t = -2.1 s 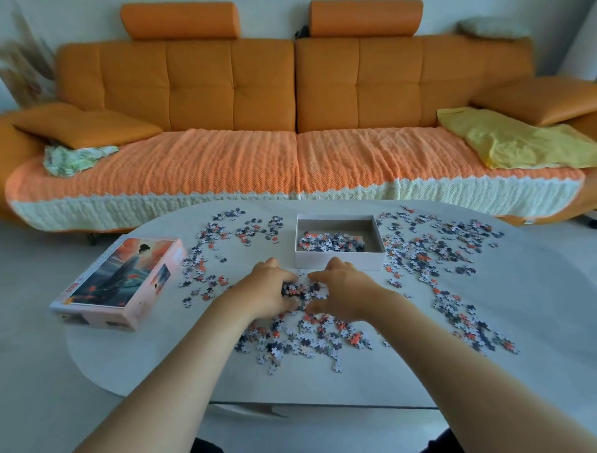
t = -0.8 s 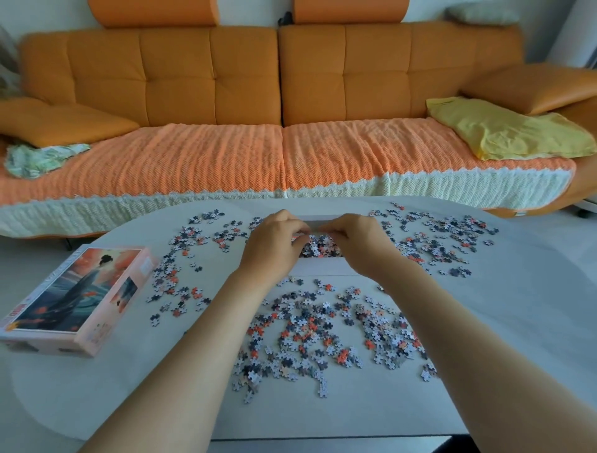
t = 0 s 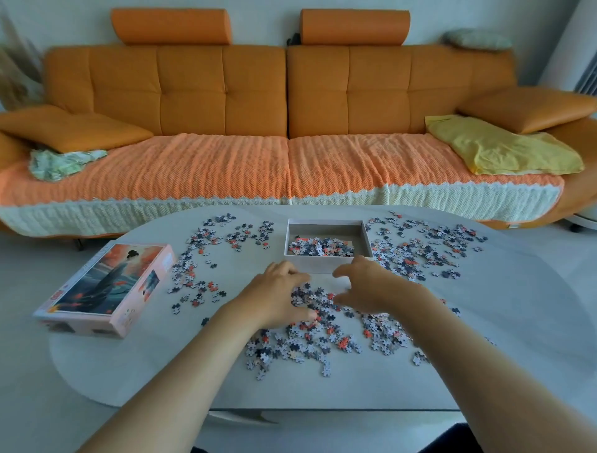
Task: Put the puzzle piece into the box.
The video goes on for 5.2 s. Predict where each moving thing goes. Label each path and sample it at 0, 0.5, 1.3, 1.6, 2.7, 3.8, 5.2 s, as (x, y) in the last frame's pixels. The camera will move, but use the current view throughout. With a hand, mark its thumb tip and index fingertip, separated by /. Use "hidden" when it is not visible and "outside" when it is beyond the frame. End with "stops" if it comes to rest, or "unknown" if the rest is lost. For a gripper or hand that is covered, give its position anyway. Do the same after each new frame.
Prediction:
handful of puzzle pieces: (315, 299) (315, 297) (307, 272) (319, 230) hidden hidden hidden
left hand: (317, 310)/(314, 270) (314, 307)/(309, 275) (304, 274)/(308, 270) (313, 232)/(314, 231) (320, 260)/(318, 231) (308, 308)/(309, 297) (318, 286)/(319, 273)
right hand: (335, 298)/(332, 272) (318, 314)/(325, 275) (318, 280)/(312, 281) (333, 234)/(327, 225) (328, 260)/(323, 243) (308, 318)/(309, 300) (347, 271)/(339, 268)

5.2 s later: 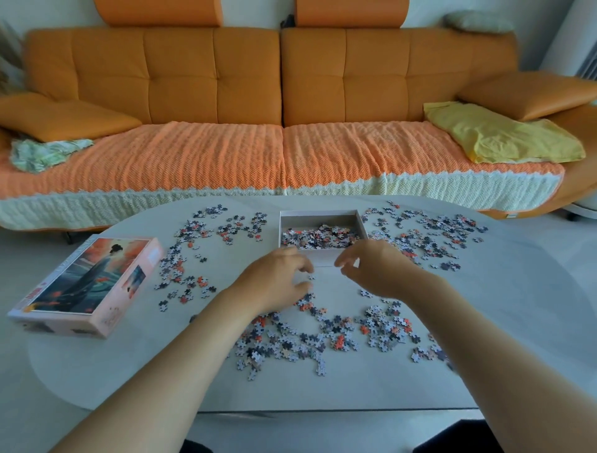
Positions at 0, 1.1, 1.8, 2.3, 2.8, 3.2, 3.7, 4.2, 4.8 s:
handful of puzzle pieces: hidden (319, 305) (309, 303) (304, 291) (307, 240) (313, 237) hidden hidden hidden
left hand: (312, 280)/(314, 267) (331, 327)/(317, 270) (317, 325)/(307, 270) (303, 299)/(302, 276) (303, 247)/(305, 244) (308, 236)/(308, 222) (291, 287)/(297, 267) (304, 350)/(291, 275) (330, 337)/(314, 270)
right hand: (343, 264)/(335, 261) (330, 299)/(334, 277) (313, 326)/(316, 278) (306, 306)/(307, 281) (314, 252)/(314, 250) (332, 234)/(322, 233) (322, 288)/(296, 273) (339, 347)/(326, 284) (328, 284)/(314, 267)

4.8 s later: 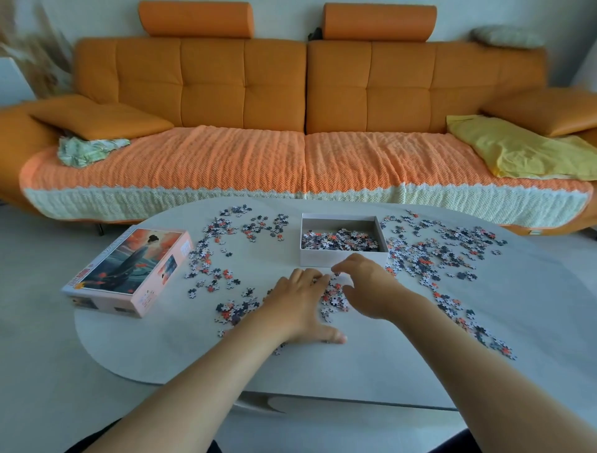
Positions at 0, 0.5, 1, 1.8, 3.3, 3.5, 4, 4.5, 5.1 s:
handful of puzzle pieces: (333, 298) (321, 295) (313, 287) (337, 228) hidden hidden hidden hidden hidden
handful of puzzle pieces: hidden hidden hidden hidden (286, 295) (294, 292) (303, 284) (325, 243) hidden
left hand: (345, 333)/(332, 270) (322, 311)/(310, 265) (316, 292)/(318, 279) (334, 229)/(334, 226) (284, 308)/(285, 275) (291, 298)/(292, 266) (301, 294)/(306, 276) (325, 248)/(323, 241) (296, 223)/(295, 212)
right hand: (345, 284)/(333, 268) (329, 315)/(333, 276) (318, 293)/(320, 287) (350, 226)/(343, 228) (294, 310)/(297, 281) (301, 307)/(308, 271) (303, 298)/(306, 280) (330, 252)/(330, 248) (323, 221)/(314, 217)

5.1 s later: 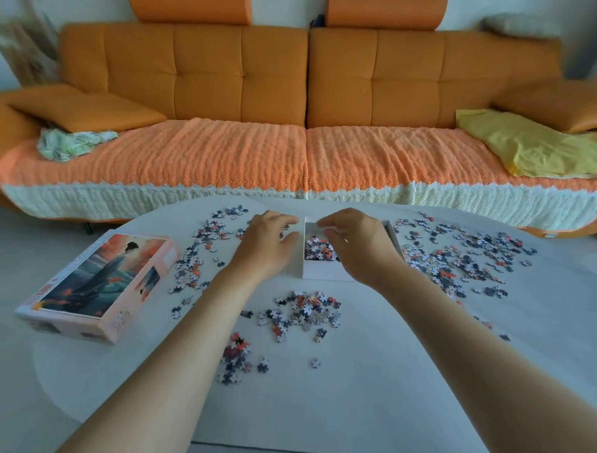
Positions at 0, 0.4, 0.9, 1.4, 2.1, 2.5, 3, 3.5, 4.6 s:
pile of loose puzzle pieces: (205, 243) (227, 242) (235, 243) (248, 254) (236, 280) (201, 290) (223, 282) (233, 281) (241, 324)
left hand: (297, 230)/(296, 216) (243, 237)/(225, 216) (222, 216)/(232, 210) (251, 220)/(254, 206) (233, 254)/(246, 237) (154, 248)/(166, 229) (209, 248)/(212, 229) (225, 244)/(224, 223) (239, 291)/(220, 261)
right hand: (330, 228)/(319, 223) (252, 233)/(256, 213) (248, 245)/(254, 246) (269, 234)/(273, 211) (257, 267)/(257, 262) (191, 261)/(188, 238) (225, 231)/(218, 238) (250, 223)/(252, 220) (263, 301)/(273, 285)

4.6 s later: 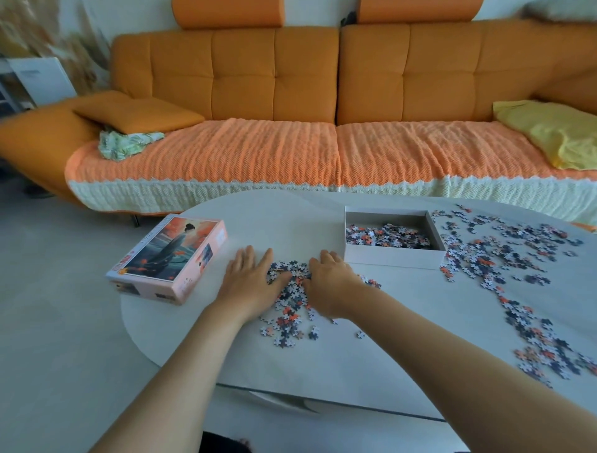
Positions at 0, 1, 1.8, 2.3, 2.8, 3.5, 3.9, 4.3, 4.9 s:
pile of loose puzzle pieces: (293, 299) (351, 312) (387, 310) (395, 314) stops
single puzzle piece: hidden hidden hidden hidden (284, 353) (298, 339) hidden hidden hidden
handful of puzzle pieces: hidden hidden hidden hidden hidden hidden hidden (374, 293) (381, 257)
left hand: (289, 271)/(270, 245) (348, 276)/(344, 264) (388, 303)/(376, 269) (369, 256)/(368, 232) (358, 281)/(363, 273) (297, 343)/(298, 330) (342, 309)/(346, 292) (362, 298)/(373, 290) (373, 255)/(380, 246)
right hand: (309, 282)/(317, 269) (369, 280)/(353, 274) (390, 290)/(372, 277) (419, 261)/(400, 242) (388, 295)/(373, 281) (338, 311)/(336, 281) (371, 298)/(365, 275) (375, 304)/(371, 284) (394, 264)/(388, 264)

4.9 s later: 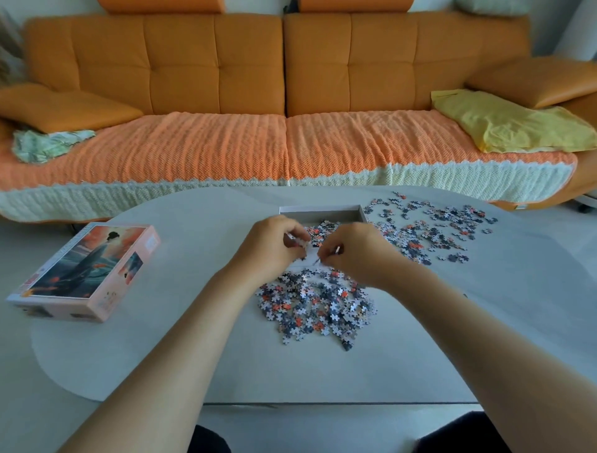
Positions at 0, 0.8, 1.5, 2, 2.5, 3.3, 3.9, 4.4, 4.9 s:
handful of puzzle pieces: hidden (315, 290) (312, 283) (316, 218) hidden hidden hidden hidden hidden
handful of puzzle pieces: hidden hidden hidden hidden hidden (312, 286) (314, 252) (311, 234) hidden
left hand: (304, 249)/(309, 240) (308, 300)/(310, 270) (306, 288)/(310, 283) (309, 224)/(311, 215) (309, 269)/(309, 264) (308, 297)/(311, 275) (312, 255)/(311, 252) (300, 229)/(301, 225) (286, 309)/(281, 272)
right hand: (325, 257)/(320, 257) (331, 316)/(318, 276) (317, 298)/(314, 282) (331, 217)/(327, 214) (323, 269)/(313, 262) (316, 300)/(314, 277) (322, 261)/(320, 258) (323, 223)/(315, 219) (300, 276)/(290, 268)

